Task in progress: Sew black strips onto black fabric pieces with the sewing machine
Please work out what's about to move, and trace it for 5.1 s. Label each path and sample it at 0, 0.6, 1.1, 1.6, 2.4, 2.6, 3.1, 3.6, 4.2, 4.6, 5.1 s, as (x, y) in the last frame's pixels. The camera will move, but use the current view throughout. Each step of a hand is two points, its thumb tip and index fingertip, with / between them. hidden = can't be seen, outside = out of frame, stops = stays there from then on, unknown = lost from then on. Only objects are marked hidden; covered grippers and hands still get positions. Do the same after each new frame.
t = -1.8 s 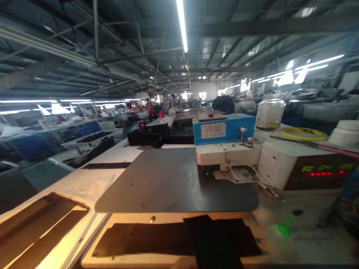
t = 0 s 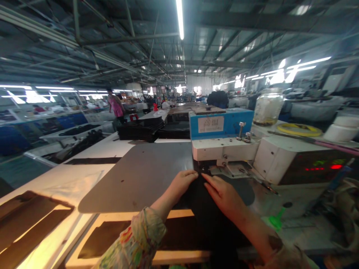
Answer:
black fabric piece: (213, 218) (215, 220) (216, 211) (219, 211) (220, 211) (219, 210) (218, 208) (217, 207) (215, 204) (213, 201) (212, 199)
left hand: (199, 175)/(200, 180) (199, 177)/(202, 181) (199, 178)/(201, 176) (202, 179)/(200, 176) (204, 181)/(202, 176) stops
right hand: (208, 185)/(200, 174) (210, 188)/(199, 178) (206, 173)/(201, 173) stops

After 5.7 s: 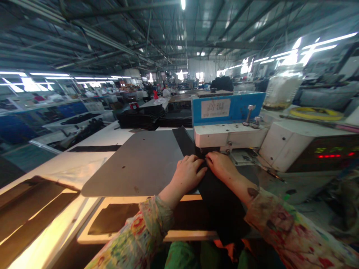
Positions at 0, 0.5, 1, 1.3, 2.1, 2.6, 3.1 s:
black fabric piece: (212, 182) (210, 179) (208, 174) (205, 168) (187, 145) (184, 141) (180, 139)
left hand: (207, 169)/(205, 164) (207, 169)/(205, 164) (207, 169)/(205, 164) (207, 169)/(205, 165) (205, 168)/(205, 164) (196, 161)/(199, 160) (186, 157)/(188, 155)
right hand: (208, 158)/(207, 161) (208, 158)/(207, 162) (208, 158)/(207, 161) (207, 158)/(207, 161) (207, 158)/(207, 161) (206, 156)/(206, 158) (211, 170)/(206, 168)

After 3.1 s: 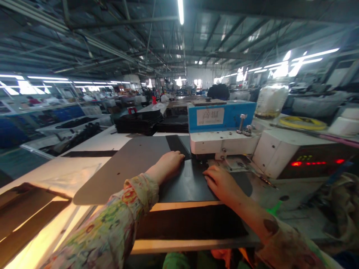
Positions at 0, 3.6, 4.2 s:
black fabric piece: (176, 145) (206, 245) outside
left hand: (182, 164)/(184, 161) outside/(230, 268) (190, 238)/(189, 249)
right hand: (207, 176)/(201, 175) (222, 231)/(215, 231) (219, 259)/(212, 254)

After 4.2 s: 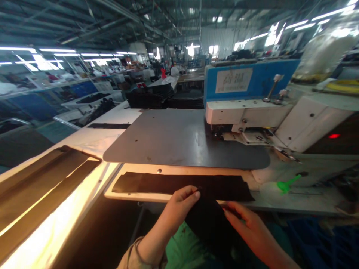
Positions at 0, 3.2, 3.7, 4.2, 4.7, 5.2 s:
black fabric piece: (210, 223) (189, 179) stops
black fabric piece: hidden (188, 198) (221, 206) (208, 191) (224, 181) (223, 177)
left hand: (202, 193)/(200, 201) (118, 207)/(135, 179) (175, 224)/(188, 191) (186, 156)/(189, 153) (214, 150)/(213, 144) (215, 140)/(214, 145)
right hand: (226, 211)/(220, 208) (213, 166)/(193, 199) (246, 206)/(226, 198) (232, 224)/(216, 215) (226, 153)/(219, 156) (220, 146)/(218, 141)

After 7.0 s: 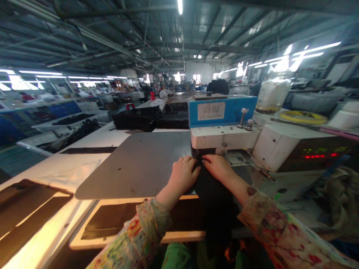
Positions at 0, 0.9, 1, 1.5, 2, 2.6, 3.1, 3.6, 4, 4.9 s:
black fabric piece: (215, 199) (216, 198) (216, 198) (216, 197) (216, 196) (215, 195) (214, 193) (212, 191) (211, 189) (209, 186)

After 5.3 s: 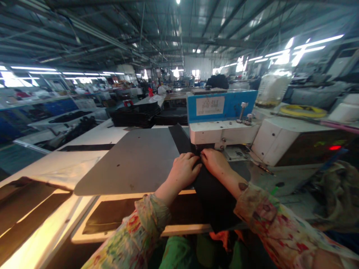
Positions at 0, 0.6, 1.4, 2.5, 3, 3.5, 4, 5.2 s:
black fabric piece: (206, 177) (205, 173) (199, 159) (182, 138) (181, 137) (179, 137) (172, 152) (172, 153)
left hand: (201, 165)/(201, 160) (201, 165)/(200, 160) (202, 166)/(200, 161) (191, 158)/(196, 155) (190, 153)/(191, 150) (186, 155)/(186, 153) (168, 173)/(167, 175) (168, 174)/(165, 177)
right hand: (203, 155)/(202, 157) (203, 154)/(202, 157) (202, 154)/(202, 157) (201, 154)/(201, 156) (202, 158)/(200, 158) (203, 173)/(204, 156) (205, 172)/(206, 155) (203, 176)/(209, 150)

